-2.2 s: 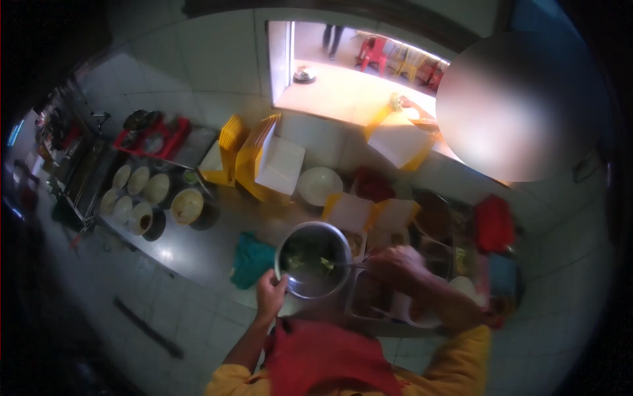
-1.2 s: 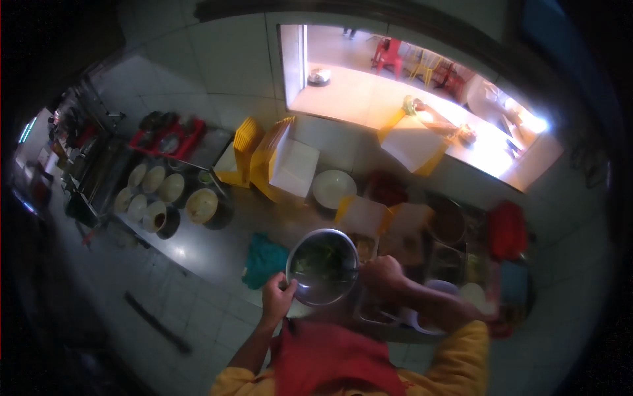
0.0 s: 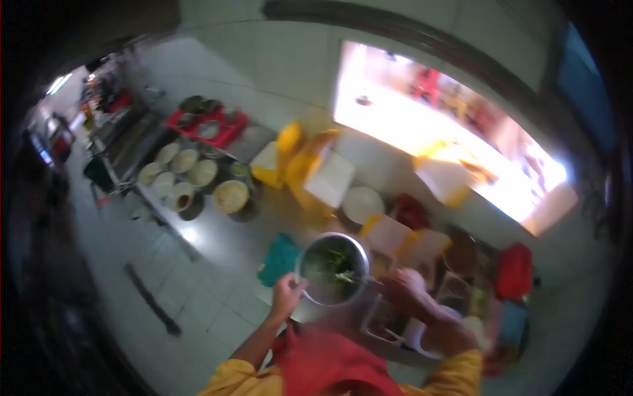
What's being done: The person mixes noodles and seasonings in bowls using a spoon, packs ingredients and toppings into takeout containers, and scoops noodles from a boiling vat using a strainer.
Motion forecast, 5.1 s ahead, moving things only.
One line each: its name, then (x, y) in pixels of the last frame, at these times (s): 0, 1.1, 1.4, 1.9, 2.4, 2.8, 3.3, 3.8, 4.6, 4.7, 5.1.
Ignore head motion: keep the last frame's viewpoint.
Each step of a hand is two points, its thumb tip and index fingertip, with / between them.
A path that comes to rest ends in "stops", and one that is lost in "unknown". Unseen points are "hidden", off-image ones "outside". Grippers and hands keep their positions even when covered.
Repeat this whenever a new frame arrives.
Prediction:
steel bowl of greens: (332, 269) (319, 274) (325, 273) (335, 274) (335, 272) (331, 271) (318, 273) stops
metal tongs: (362, 279) (392, 262) (392, 263) (357, 277) (358, 274) (366, 278) (399, 261) (399, 264) (355, 273) (348, 272) (364, 274)
left hand: (306, 280)/(300, 284) (294, 284)/(287, 289) (299, 284)/(294, 287) (310, 282)/(302, 288) (308, 280)/(302, 286) (306, 280)/(299, 285) (296, 283)/(290, 289) (294, 285)/(291, 290) (300, 287)/(295, 290) stops
right hand: (387, 287)/(389, 285) (406, 265)/(409, 264) (403, 274)/(408, 267) (378, 286)/(380, 287) (380, 285)/(381, 285) (387, 287)/(387, 281) (416, 267)/(417, 267) (412, 268)/(415, 265) (374, 284)/(378, 282) (367, 284)/(370, 282) (390, 284)/(392, 283)

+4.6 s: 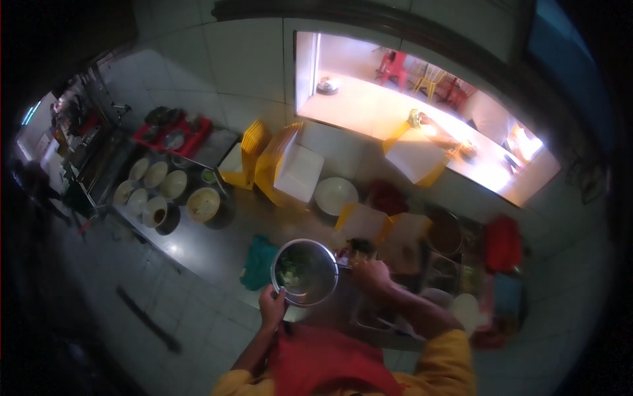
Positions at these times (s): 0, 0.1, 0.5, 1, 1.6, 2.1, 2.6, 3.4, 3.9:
steel bowl of greens: (305, 272) (307, 274) (303, 273) (303, 271) (301, 272) (278, 268) (230, 260) stops
metal tongs: (337, 265) (330, 265) (346, 265) (379, 262) (382, 260) (245, 250) stops
left hand: (284, 287)/(280, 291) (286, 287)/(281, 291) (283, 287)/(279, 291) (281, 286)/(277, 291) (280, 287)/(277, 289) (256, 285)/(254, 292) (216, 279)/(216, 282) (216, 280)/(216, 283) (218, 275)/(201, 271)
right hand: (357, 274)/(361, 272) (351, 275)/(354, 273) (373, 273)/(375, 271) (393, 263)/(398, 257) (392, 263)/(396, 256) (349, 257)/(347, 250) (348, 250)/(344, 249) (353, 239)/(352, 237) (401, 237)/(402, 236)

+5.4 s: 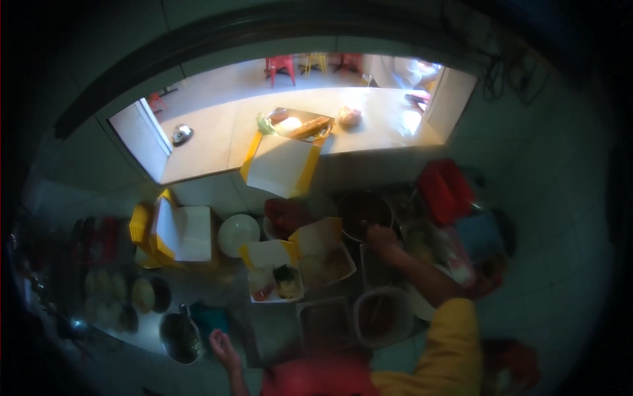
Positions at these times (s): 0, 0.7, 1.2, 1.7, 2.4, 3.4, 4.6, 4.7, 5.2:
small metal sauce ladle: (367, 225) (375, 225) (375, 225) (375, 222) (280, 290) (281, 292) (301, 286) (323, 263) (375, 215)
left hand: (224, 333)/(219, 328) (220, 333)/(218, 330) (221, 333)/(218, 329) (222, 330)/(220, 326) (202, 332)/(204, 326) (197, 328)/(200, 322) (207, 328)/(209, 322) (210, 330)/(210, 324) (231, 363)/(233, 363)
right hand: (373, 232)/(373, 233) (378, 223)/(375, 226) (382, 223)/(378, 226) (386, 226)/(380, 229) (280, 295)/(276, 292) (280, 308)/(285, 294) (310, 295)/(307, 286) (326, 279)/(322, 271) (382, 220)/(383, 219)

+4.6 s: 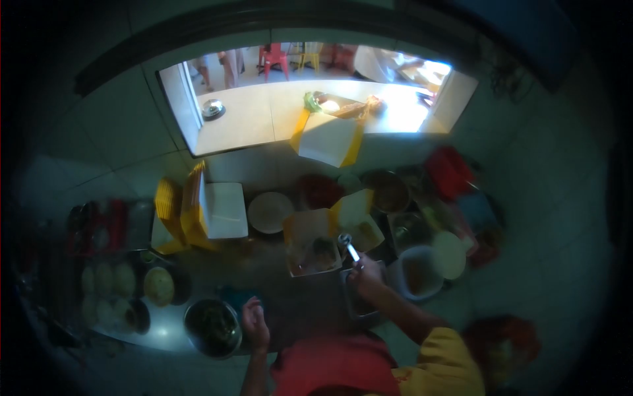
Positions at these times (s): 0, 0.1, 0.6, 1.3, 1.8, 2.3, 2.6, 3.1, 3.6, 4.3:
small metal sauce ladle: (350, 248) (372, 223) (399, 188) (395, 195) (392, 199) (388, 213) (377, 228) stops
left hand: (259, 305)/(258, 299) (262, 307)/(259, 302) (274, 345)/(275, 346) (296, 364)/(293, 367) (295, 370)/(290, 372) (298, 382)/(291, 382) (302, 379)/(298, 380) (297, 379)/(294, 382) (300, 378)/(295, 380) (291, 372)/(288, 373)
right hand: (361, 255)/(355, 249) (376, 237)/(370, 231) (407, 191)/(406, 191) (393, 200)/(393, 201) (401, 196)/(396, 201) (400, 210)/(398, 217) (391, 228)/(390, 228) (384, 228)/(382, 228) stops

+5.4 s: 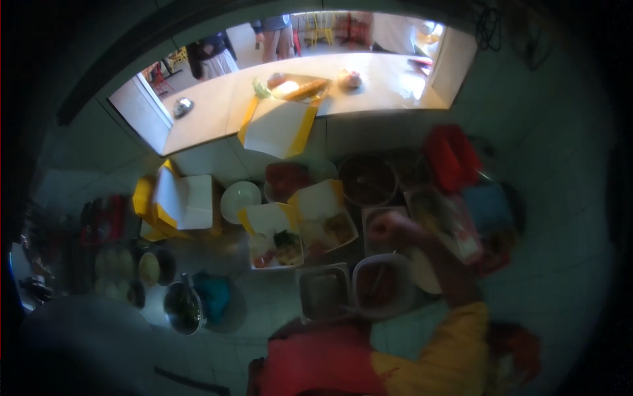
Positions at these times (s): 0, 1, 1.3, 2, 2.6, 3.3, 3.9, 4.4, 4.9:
metal topping spoon: (378, 279) (375, 285) (374, 286) (403, 280) (370, 223) (355, 216) (370, 254) (380, 280) (368, 281)
left hand: (268, 360)/(264, 359) (258, 354)/(257, 351) (257, 354)/(254, 348) (258, 358)/(255, 354) (269, 351)/(268, 354) (270, 362)/(267, 360) unknown
right hand: (376, 234)/(376, 231) (380, 286)/(381, 280) (375, 289)/(374, 287) (409, 282)/(409, 279) (382, 228)/(380, 224) (369, 215)/(368, 214) unknown

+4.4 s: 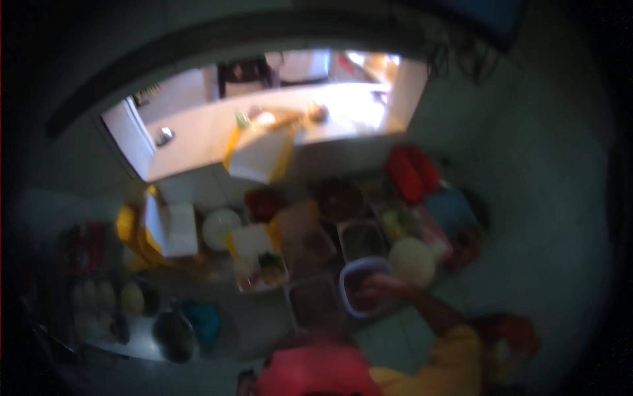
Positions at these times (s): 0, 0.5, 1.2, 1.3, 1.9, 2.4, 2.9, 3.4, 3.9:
metal topping spoon: (363, 287) (356, 281) (269, 260) (280, 253) (363, 277) hidden hidden hidden hidden
left hand: (255, 373)/(252, 368) (258, 371)/(255, 364) (258, 392)/(253, 389) (258, 393)/(254, 388) (257, 365)/(257, 369) (250, 300)/(247, 299) (255, 269)/(249, 268) (286, 269)/(284, 267) (249, 356)/(257, 354)
right hand: (364, 290)/(364, 287) (367, 281)/(366, 282) (284, 270)/(275, 257) (295, 267)/(287, 252) (364, 268)/(365, 264) (312, 244)/(316, 240) (314, 241)/(314, 239) (316, 250)/(318, 248) (303, 323)/(289, 321)

